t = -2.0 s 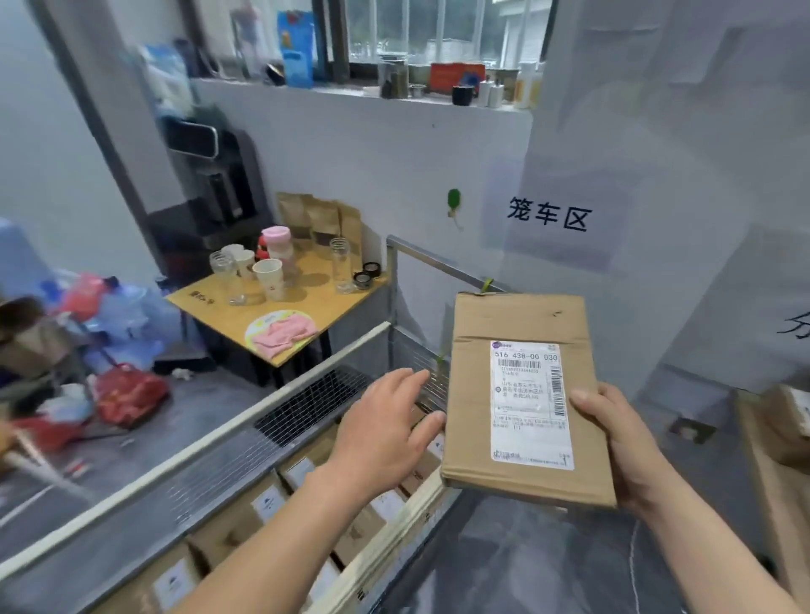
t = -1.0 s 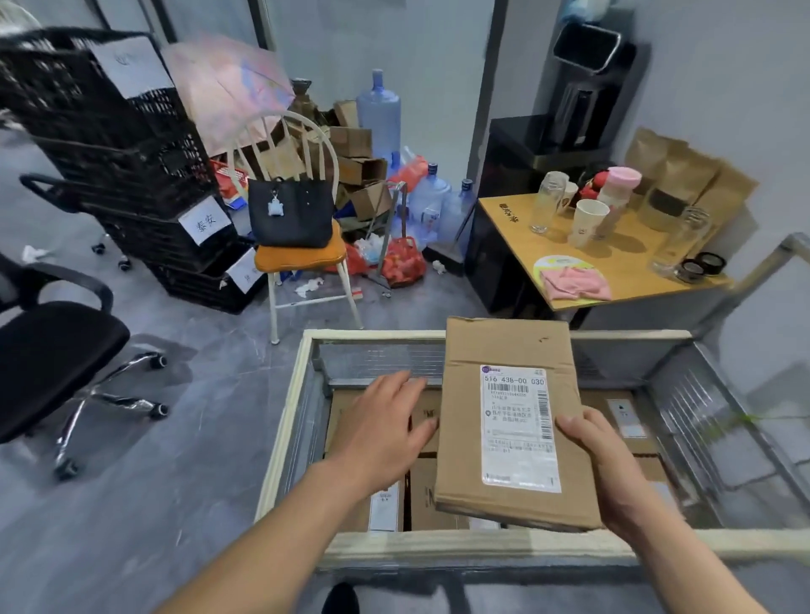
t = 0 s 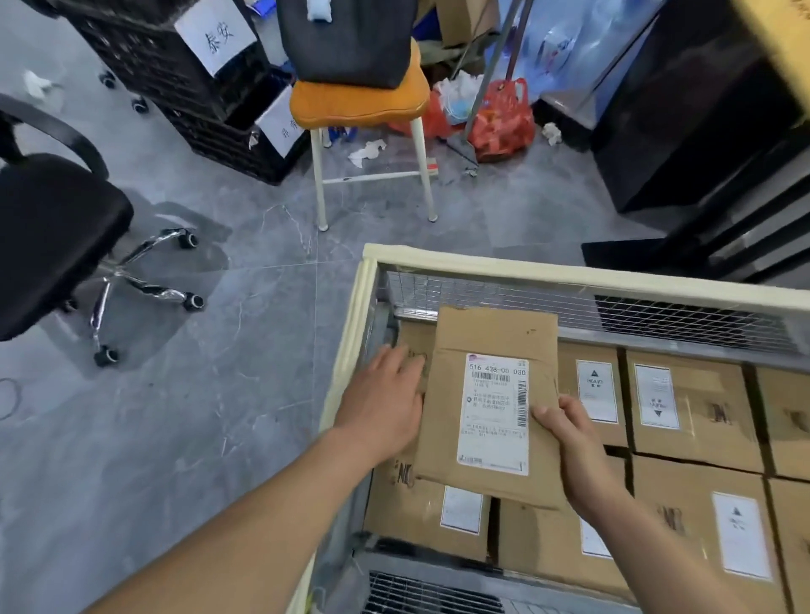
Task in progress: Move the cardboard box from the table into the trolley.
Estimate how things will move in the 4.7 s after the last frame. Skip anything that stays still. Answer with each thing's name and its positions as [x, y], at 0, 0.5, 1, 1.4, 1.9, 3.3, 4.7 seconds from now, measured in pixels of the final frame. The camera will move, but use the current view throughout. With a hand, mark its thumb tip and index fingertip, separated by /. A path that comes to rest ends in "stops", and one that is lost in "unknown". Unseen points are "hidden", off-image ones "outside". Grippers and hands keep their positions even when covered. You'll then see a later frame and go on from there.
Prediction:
cardboard box with purple-logo label: [491, 405] [462, 376] [431, 369] [426, 364] [442, 352] stops
left hand: [415, 384]/[419, 349] [412, 377]/[420, 345] [415, 365]/[401, 346] [420, 366]/[408, 346] [476, 378]/[456, 333] unknown
right hand: [532, 410]/[534, 399] [490, 379]/[496, 372] [456, 371]/[453, 352] [466, 365]/[470, 345] [526, 390]/[537, 363] unknown

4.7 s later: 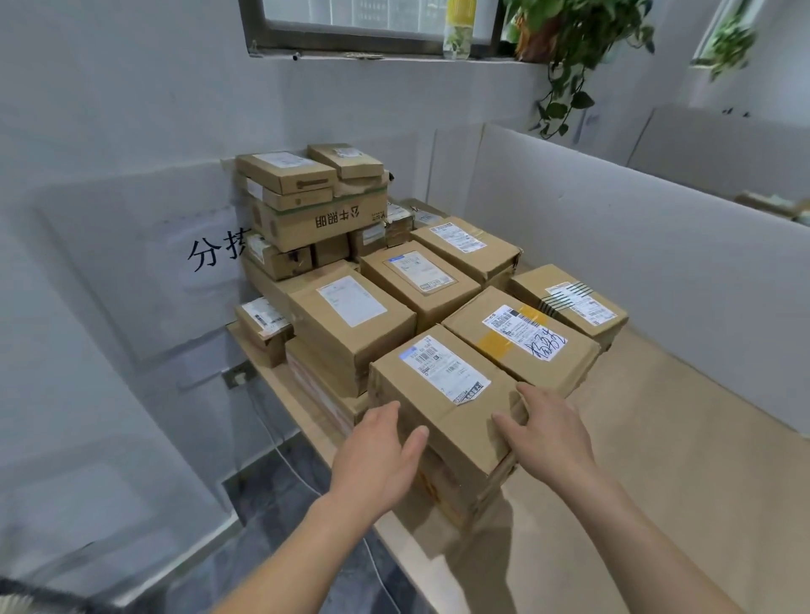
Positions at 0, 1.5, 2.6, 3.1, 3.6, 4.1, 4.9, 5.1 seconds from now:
cardboard box with torn blue-marked label: [447, 395] [422, 502] hidden hidden hidden hidden hidden hidden
left hand: [422, 418]/[398, 392] [359, 566]/[354, 515] unknown
right hand: [498, 407]/[517, 383] [493, 489]/[457, 473] unknown

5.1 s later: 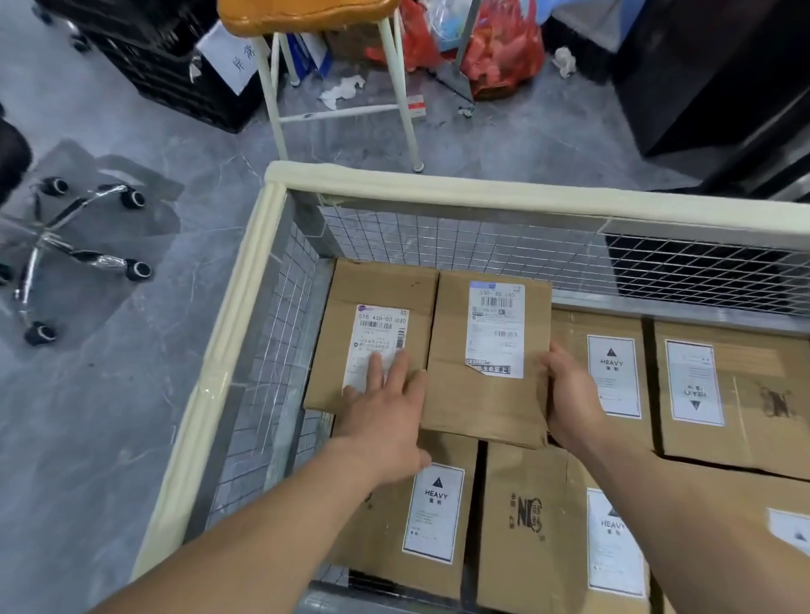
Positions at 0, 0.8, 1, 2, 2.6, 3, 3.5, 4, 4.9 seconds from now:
cardboard box with torn blue-marked label: [489, 358] [521, 354] stops
left hand: [422, 453]/[420, 370] [513, 434]/[482, 328] outside/[789, 254] unknown
right hand: [531, 364]/[516, 339] [628, 397]/[629, 359] outside unknown

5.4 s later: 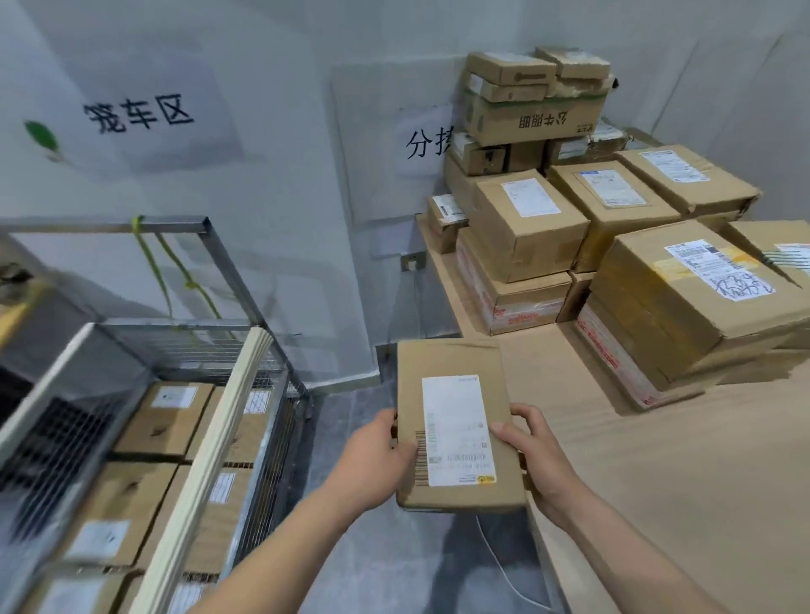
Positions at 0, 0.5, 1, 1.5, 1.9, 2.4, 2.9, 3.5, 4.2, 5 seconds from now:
small cardboard box with pale label: [456, 424] [182, 439] outside outside outside outside outside outside outside outside
left hand: [408, 433]/[413, 420] [90, 457]/[109, 418] outside outside outside outside outside outside outside outside
right hand: [485, 429]/[494, 411] [197, 450]/[254, 375] outside outside outside outside outside/[34, 601] outside outside outside/[2, 371]

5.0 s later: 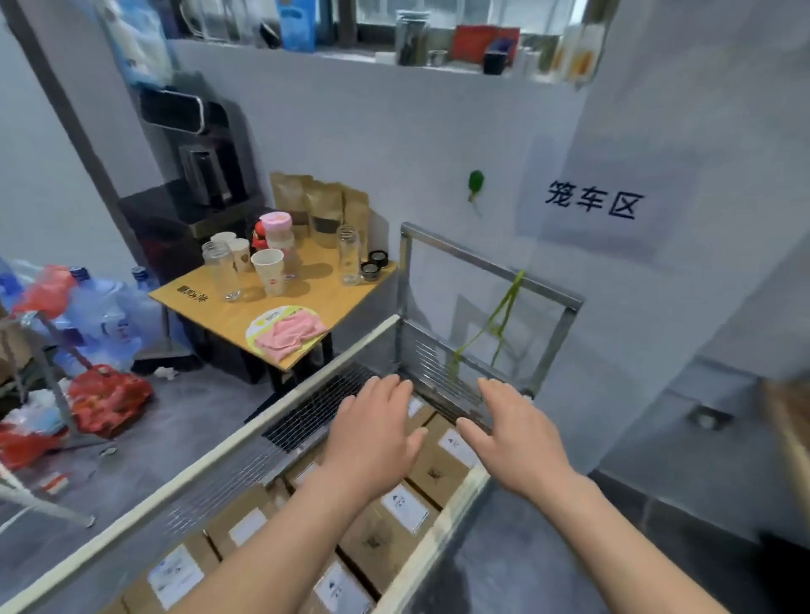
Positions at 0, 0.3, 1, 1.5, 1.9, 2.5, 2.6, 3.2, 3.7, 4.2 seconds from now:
left hand: [427, 420]/[412, 379] [601, 451]/[577, 399] outside outside outside outside outside outside outside outside
right hand: [461, 413]/[478, 385] [654, 458]/[675, 420] outside outside outside outside outside unknown

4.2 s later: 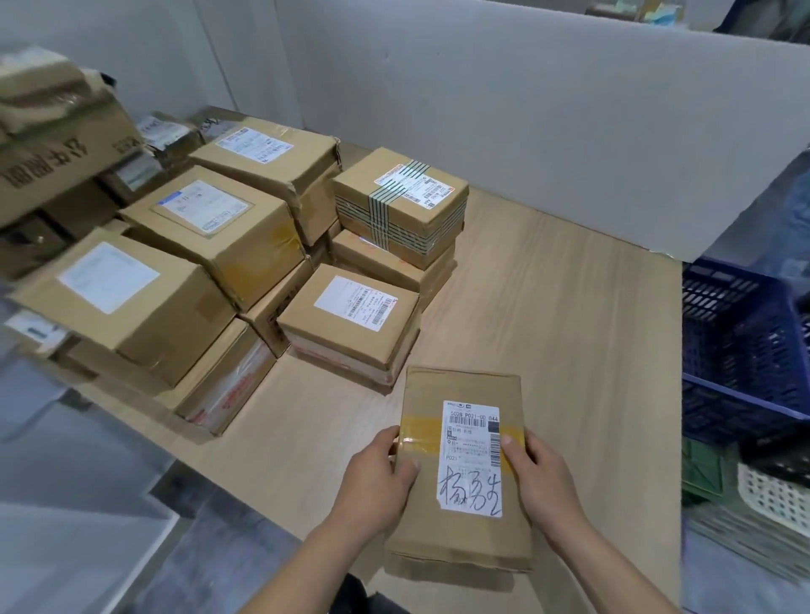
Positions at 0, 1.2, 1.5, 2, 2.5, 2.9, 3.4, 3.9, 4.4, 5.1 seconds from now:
cardboard box with yellow tape and handwriting: [462, 466] [320, 613] outside outside outside outside hidden hidden outside outside
left hand: [416, 452]/[410, 422] outside outside unknown
right hand: [505, 434]/[493, 426] [344, 570]/[330, 569] outside outside outside unknown

